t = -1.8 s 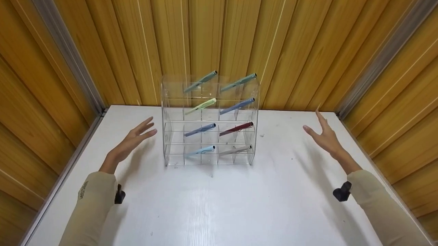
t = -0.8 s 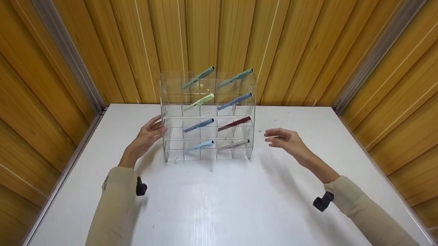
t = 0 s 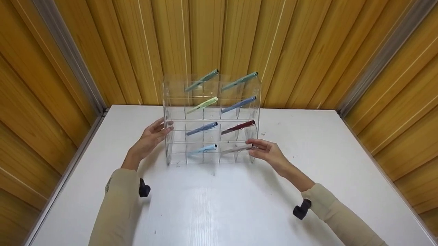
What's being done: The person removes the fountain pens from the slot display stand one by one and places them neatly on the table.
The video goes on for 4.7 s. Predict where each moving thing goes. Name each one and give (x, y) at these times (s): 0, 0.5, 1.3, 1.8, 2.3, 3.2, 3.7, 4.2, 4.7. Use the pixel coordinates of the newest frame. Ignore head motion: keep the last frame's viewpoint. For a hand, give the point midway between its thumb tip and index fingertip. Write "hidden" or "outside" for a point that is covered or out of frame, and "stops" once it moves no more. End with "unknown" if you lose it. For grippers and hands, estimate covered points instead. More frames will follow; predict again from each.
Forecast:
gray fountain pen: (237, 149) (236, 148) (240, 147) (254, 143) (267, 145) (284, 143) (278, 148) (274, 154) (269, 162)
right hand: (252, 149) (249, 148) (251, 145) (264, 140) (276, 137) (292, 133) (284, 137) (278, 144) (272, 151)

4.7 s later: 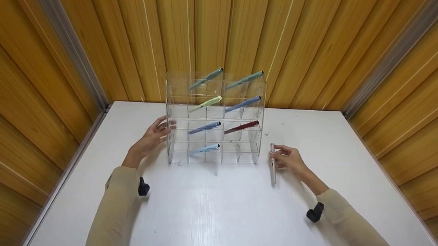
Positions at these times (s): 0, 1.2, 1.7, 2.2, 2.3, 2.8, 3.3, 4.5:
gray fountain pen: (272, 164) (268, 173) stops
right hand: (276, 152) (267, 161) (268, 160) (273, 156) (271, 155) (260, 159) (237, 156) (214, 149)

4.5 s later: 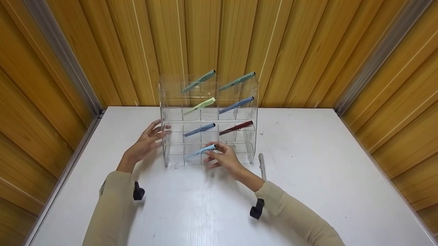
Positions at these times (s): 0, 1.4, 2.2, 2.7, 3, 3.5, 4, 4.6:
light blue fountain pen: (201, 151) (250, 147) (270, 155) (277, 157) (278, 160) (278, 165) (276, 171) (275, 170)
right hand: (210, 151) (261, 139) (277, 145) (281, 147) (282, 149) (281, 154) (277, 158) (275, 159)

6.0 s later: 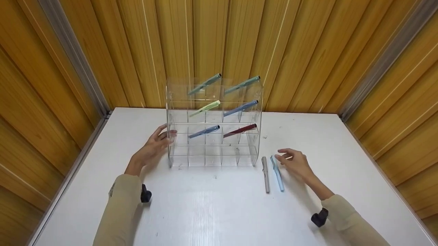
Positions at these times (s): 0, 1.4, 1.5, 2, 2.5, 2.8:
right hand: (281, 155) (266, 139) (265, 136) (255, 129) (250, 130) (249, 131)

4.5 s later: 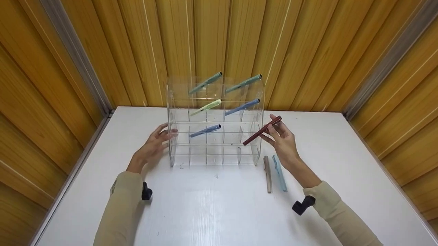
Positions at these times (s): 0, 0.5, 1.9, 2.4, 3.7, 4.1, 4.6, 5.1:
dark red fountain pen: (262, 131) (267, 136) (287, 154) (289, 163) (287, 172) stops
right hand: (273, 123) (279, 127) (293, 148) (293, 156) (289, 162) (293, 159) (282, 152) (259, 142)

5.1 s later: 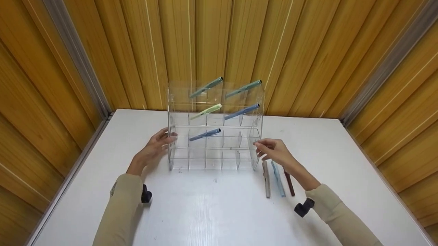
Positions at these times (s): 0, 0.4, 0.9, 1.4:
right hand: (258, 147) (240, 136) (224, 133) (214, 135)

